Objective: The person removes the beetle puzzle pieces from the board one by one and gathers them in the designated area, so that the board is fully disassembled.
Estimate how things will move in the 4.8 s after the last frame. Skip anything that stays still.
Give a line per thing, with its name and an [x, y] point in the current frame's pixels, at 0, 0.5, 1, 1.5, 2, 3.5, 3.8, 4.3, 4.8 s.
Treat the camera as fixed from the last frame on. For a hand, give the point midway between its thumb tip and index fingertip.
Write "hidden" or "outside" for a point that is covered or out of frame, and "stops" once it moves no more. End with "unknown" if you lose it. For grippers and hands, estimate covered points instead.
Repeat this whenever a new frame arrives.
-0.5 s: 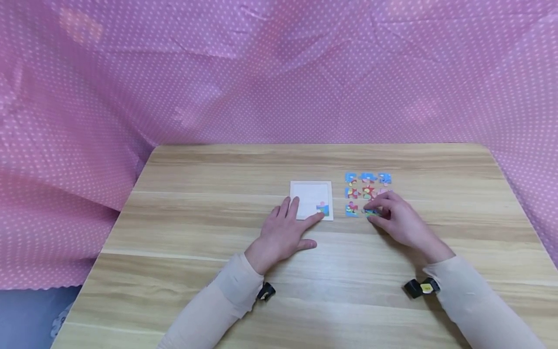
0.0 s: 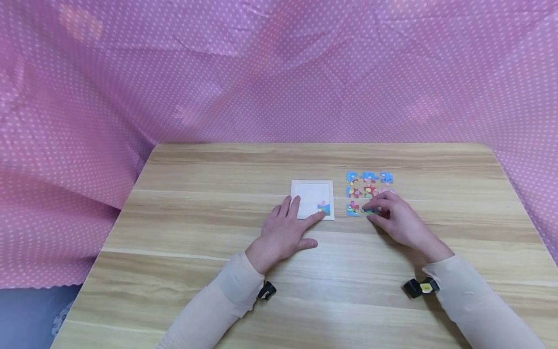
blue and pink corner puzzle piece: [323, 208] [323, 208] [323, 208] [325, 209] [325, 208] [341, 204] [351, 204] [372, 207] [392, 213]
right hand: [361, 214] [361, 213] [349, 210] [325, 204] [320, 205] [339, 197] [349, 198] [370, 200] [388, 205]

